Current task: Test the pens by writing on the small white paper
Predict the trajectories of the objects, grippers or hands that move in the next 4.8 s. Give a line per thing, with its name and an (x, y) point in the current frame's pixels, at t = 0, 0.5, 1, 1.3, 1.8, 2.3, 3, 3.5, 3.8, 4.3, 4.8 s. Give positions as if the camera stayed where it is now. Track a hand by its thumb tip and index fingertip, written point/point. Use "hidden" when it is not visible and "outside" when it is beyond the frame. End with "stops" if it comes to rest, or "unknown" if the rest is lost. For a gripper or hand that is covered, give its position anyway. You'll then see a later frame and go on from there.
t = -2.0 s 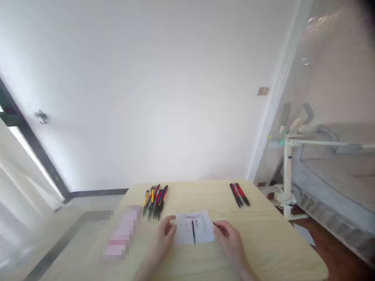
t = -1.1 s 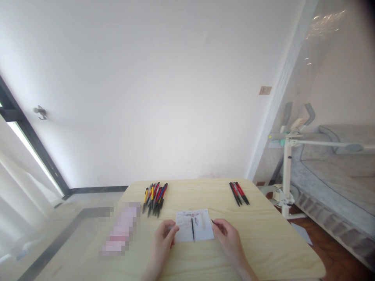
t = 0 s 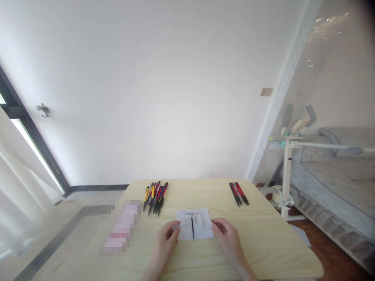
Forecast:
small black pen end piece: (214, 222) (214, 222) (215, 222) (214, 222) (206, 227) (199, 229) (197, 230) stops
left hand: (181, 228)/(180, 224) (182, 231)/(183, 229) (184, 232)/(184, 230) (183, 230)/(182, 227) (183, 231)/(183, 228) (183, 232)/(184, 228) stops
right hand: (213, 224)/(211, 224) (213, 225)/(211, 224) (213, 224)/(211, 223) (213, 225)/(211, 224) (206, 231)/(204, 230) (202, 232)/(198, 232) (200, 233)/(194, 232) stops

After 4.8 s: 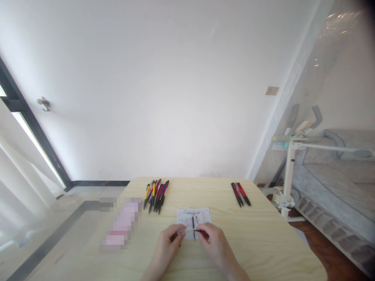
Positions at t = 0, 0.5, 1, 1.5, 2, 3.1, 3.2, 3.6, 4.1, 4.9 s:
right hand: (200, 233)/(194, 232) (200, 233)/(195, 230) (201, 231)/(195, 228) (201, 231)/(196, 226) (200, 231)/(196, 228) (198, 231)/(195, 224) (198, 230)/(195, 225) (197, 229)/(196, 229) (197, 230)/(196, 230) (195, 229)/(193, 228)

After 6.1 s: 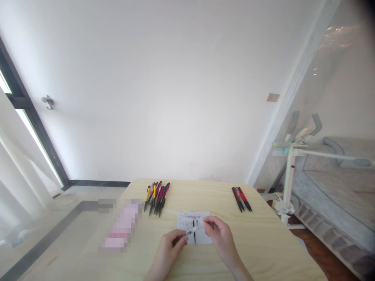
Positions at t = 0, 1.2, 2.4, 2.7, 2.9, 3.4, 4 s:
clear pen barrel: (192, 230) (187, 229) (181, 224) stops
left hand: (186, 237)/(188, 243) (186, 234)/(188, 235) (179, 227)/(182, 231) (178, 227)/(181, 230) stops
right hand: (204, 224)/(203, 224) (197, 227)/(193, 224) (192, 234)/(194, 236) (192, 234)/(194, 237) (191, 235)/(193, 238) stops

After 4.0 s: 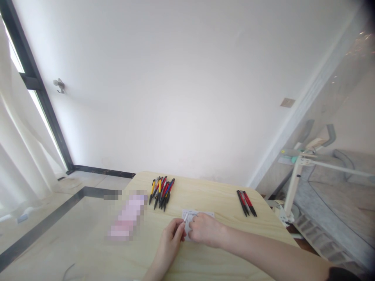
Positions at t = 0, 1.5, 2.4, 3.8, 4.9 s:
clear pen barrel: (185, 219) (189, 223) (194, 232) stops
black ink refill: hidden (210, 211) (218, 221) stops
left hand: (184, 224)/(186, 225) (189, 227)/(189, 229) (196, 237)/(193, 236) (194, 238)/(193, 235) (194, 238)/(193, 236)
right hand: (195, 234)/(198, 237) (212, 208)/(211, 207) (222, 219)/(220, 220) stops

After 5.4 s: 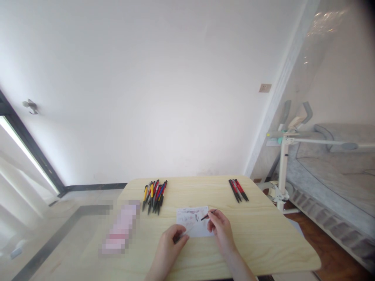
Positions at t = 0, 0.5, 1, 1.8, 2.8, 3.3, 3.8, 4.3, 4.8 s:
black ink refill: (207, 216) (205, 217) (203, 218) (198, 221) (192, 226) (191, 227) (189, 228) (191, 225) (190, 222)
right hand: (210, 213)/(209, 214) (209, 214)/(208, 216) (207, 215)/(205, 219) (201, 217)/(199, 222) (196, 222)/(195, 226) (195, 221)/(193, 226) (194, 222)/(193, 228) (193, 221)/(191, 227) (198, 220)/(194, 228)

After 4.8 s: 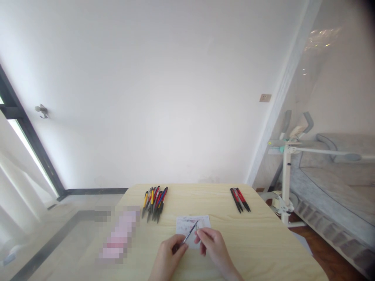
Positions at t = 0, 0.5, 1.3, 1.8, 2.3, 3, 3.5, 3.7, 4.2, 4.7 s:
clear pen barrel: (185, 240) (185, 238) (183, 237) (182, 236) stops
black ink refill: (190, 231) (190, 229) (187, 228) (186, 227) (184, 227) (180, 229) (182, 229) (180, 229) (182, 225) (184, 224)
small pen tip: hidden hidden hidden hidden hidden hidden (189, 222) (191, 220) (194, 219) (199, 218)
right hand: (199, 229)/(194, 238) (204, 226)/(201, 227) (199, 225)/(198, 227) (197, 224)/(198, 225) (199, 224)/(197, 223) (196, 223)/(194, 223) (194, 222)/(193, 222) (194, 221)/(191, 222) (194, 215)/(194, 219) (200, 214)/(201, 218)

